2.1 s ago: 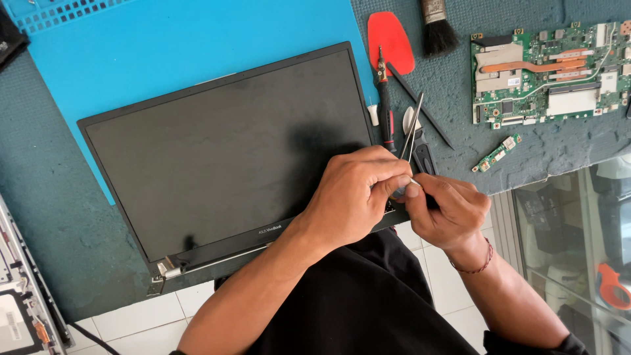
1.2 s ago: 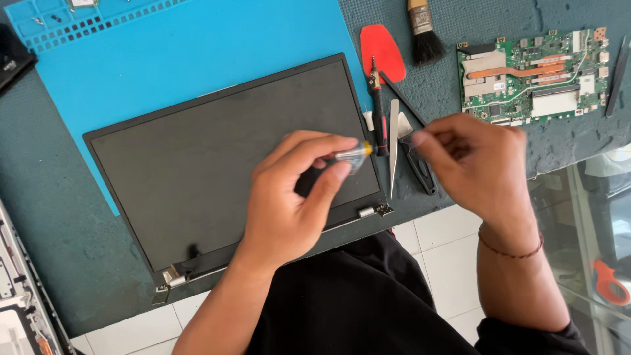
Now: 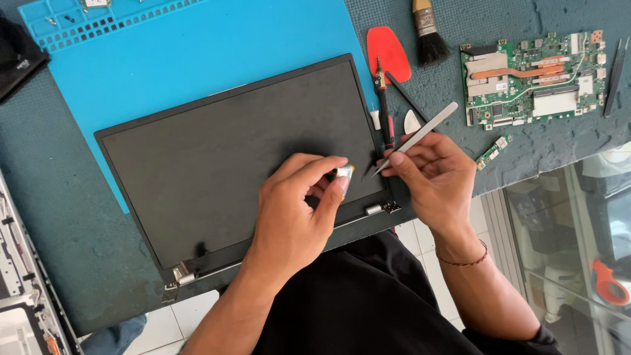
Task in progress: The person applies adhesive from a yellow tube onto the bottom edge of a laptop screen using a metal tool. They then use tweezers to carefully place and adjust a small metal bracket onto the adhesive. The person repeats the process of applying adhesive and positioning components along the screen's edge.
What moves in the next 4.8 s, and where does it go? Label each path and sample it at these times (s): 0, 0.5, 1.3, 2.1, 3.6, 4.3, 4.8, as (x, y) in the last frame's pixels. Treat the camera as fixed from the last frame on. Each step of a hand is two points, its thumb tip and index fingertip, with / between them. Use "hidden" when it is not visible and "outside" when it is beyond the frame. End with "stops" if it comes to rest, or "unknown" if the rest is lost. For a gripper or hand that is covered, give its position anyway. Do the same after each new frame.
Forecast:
silver tweezers: (418, 136) (421, 149) (410, 217) (433, 145) (454, 170) (465, 167) (475, 172)
tiny black bracket piece: hidden hidden hidden hidden (369, 195) (379, 195) (394, 196)
left hand: (342, 176)/(348, 164) (330, 175)/(335, 166) (328, 189)/(342, 184) (372, 182)/(373, 174) (375, 201)/(370, 206) (388, 209)/(380, 200) (375, 212)/(375, 208)
right hand: (394, 154)/(406, 151) (393, 169)/(404, 149) (387, 188)/(371, 185) (385, 193)/(376, 179) (433, 181)/(414, 175) (434, 177)/(422, 176) (434, 181)/(427, 184)

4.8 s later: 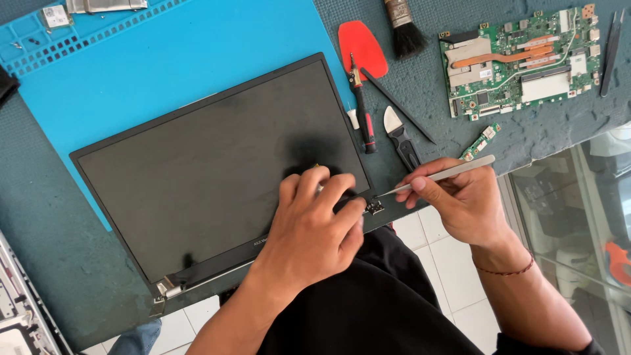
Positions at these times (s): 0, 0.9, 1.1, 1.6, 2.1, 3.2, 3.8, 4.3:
silver tweezers: (438, 177) (432, 178) (432, 179) (433, 181) (444, 181) (437, 195) (459, 189) (415, 186)
left hand: (353, 217)/(353, 212) (371, 229)/(354, 201) (371, 229)/(354, 202) (380, 242)/(351, 205) (378, 248)/(347, 215) (379, 248)/(348, 210) (384, 253)/(351, 213) (366, 223)/(340, 199)
right hand: (415, 180)/(409, 182) (403, 185)/(401, 198) (403, 185)/(401, 198) (404, 187)/(403, 202) (414, 183)/(411, 196) (408, 197)/(404, 193) (429, 188)/(429, 186) (406, 195)/(394, 179)

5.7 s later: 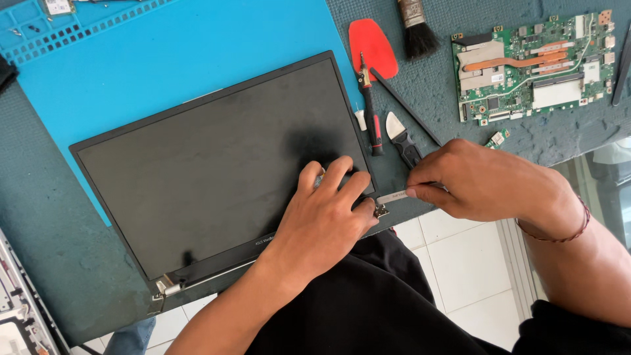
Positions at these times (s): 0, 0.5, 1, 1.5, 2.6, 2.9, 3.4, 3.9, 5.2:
silver tweezers: (406, 194) (407, 195) (408, 194) (406, 197) (436, 159) (403, 180) (403, 180) (414, 175) outside
left hand: (374, 213)/(356, 210) (371, 200)/(356, 212) (376, 209)/(364, 205) (384, 229)/(356, 205) (378, 236)/(359, 180) (299, 203)/(296, 209) (301, 210)/(304, 200) (293, 202)/(333, 181) (195, 214)/(190, 214)
right hand: (412, 193)/(426, 203) (409, 196)/(435, 204) (411, 195)/(422, 202) (413, 198)/(425, 205) (419, 172)/(420, 164) (384, 203)/(413, 195) (385, 199)/(394, 207) (400, 188)/(418, 200) (298, 2)/(303, 16)

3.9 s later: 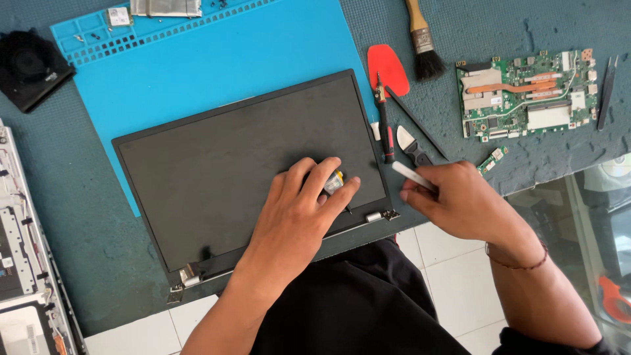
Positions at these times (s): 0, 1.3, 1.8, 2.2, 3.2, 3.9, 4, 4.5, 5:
silver tweezers: (422, 181) (346, 15) outside outside outside (267, 159) (267, 179) (241, 242) (211, 264)
tiny black bracket piece: hidden outside outside outside outside (243, 141) (244, 163) (215, 219) (176, 220)
left hand: (312, 199)/(352, 180) (234, 197)/(227, 198) (268, 94)/(257, 59) (272, 75)/(258, 45) (268, 74)/(257, 43) (250, 176)/(270, 144) (247, 189)/(264, 159) (246, 242)/(258, 227) (181, 248)/(207, 233)
right hand: (408, 193)/(425, 204) (334, 24)/(336, 36) outside outside (274, 0)/(276, 9) (302, 185)/(310, 182) (303, 206)/(309, 207) (261, 268)/(259, 271) (235, 272)/(230, 278)

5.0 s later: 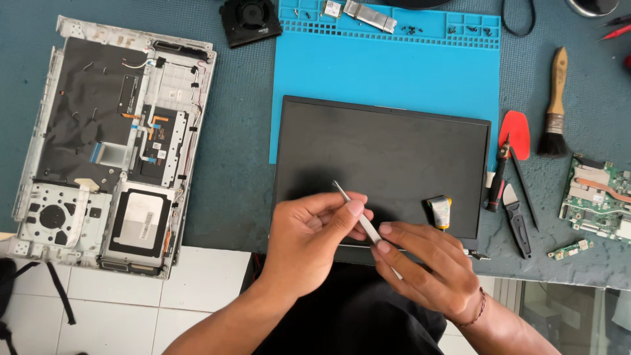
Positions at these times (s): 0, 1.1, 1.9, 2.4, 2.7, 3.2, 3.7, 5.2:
yellow and silver adhesive tube: (440, 212) (440, 212) (440, 212) (440, 212) (440, 212) (440, 212) (440, 212) (298, 227)
silver tweezers: (368, 228) (365, 90) (345, 155) (345, 162) (341, 163) (340, 164) (345, 163) (326, 165)
tiny black bracket piece: (334, 182) (325, 95) hidden hidden hidden hidden hidden (282, 169)
left hand: (359, 204)/(369, 202) (293, 130)/(281, 110) (280, 172)/(300, 146) (291, 185)/(298, 141) (304, 180)/(302, 151) (305, 174)/(305, 155) (305, 171)/(305, 155) (253, 239)/(253, 224)
right hand: (378, 244)/(383, 245) (386, 88)/(388, 91) (362, 143)/(358, 146) (365, 152)/(361, 153) (360, 150)/(355, 149) (363, 157)/(357, 153) (368, 159)/(362, 152) (265, 247)/(273, 218)

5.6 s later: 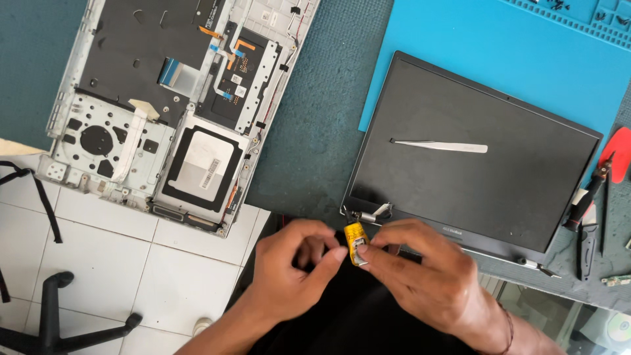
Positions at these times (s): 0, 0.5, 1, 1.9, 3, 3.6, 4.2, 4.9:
yellow and silver adhesive tube: (357, 244) (346, 249) (363, 177) (366, 177) (360, 178) (359, 179) (361, 180) (370, 182)
left hand: (340, 250)/(331, 236) (344, 235)/(331, 276) (366, 172)/(367, 156) (361, 164)/(352, 170) (354, 163)/(352, 181) (353, 165)/(350, 180) (355, 164)/(355, 181) (363, 168)/(364, 182)
right hand: (362, 259)/(364, 249) (346, 270)/(351, 252) (367, 169)/(369, 157) (367, 164)/(368, 183) (364, 164)/(363, 176) (362, 167)/(361, 176) (362, 169)/(362, 174) (371, 173)/(372, 179)

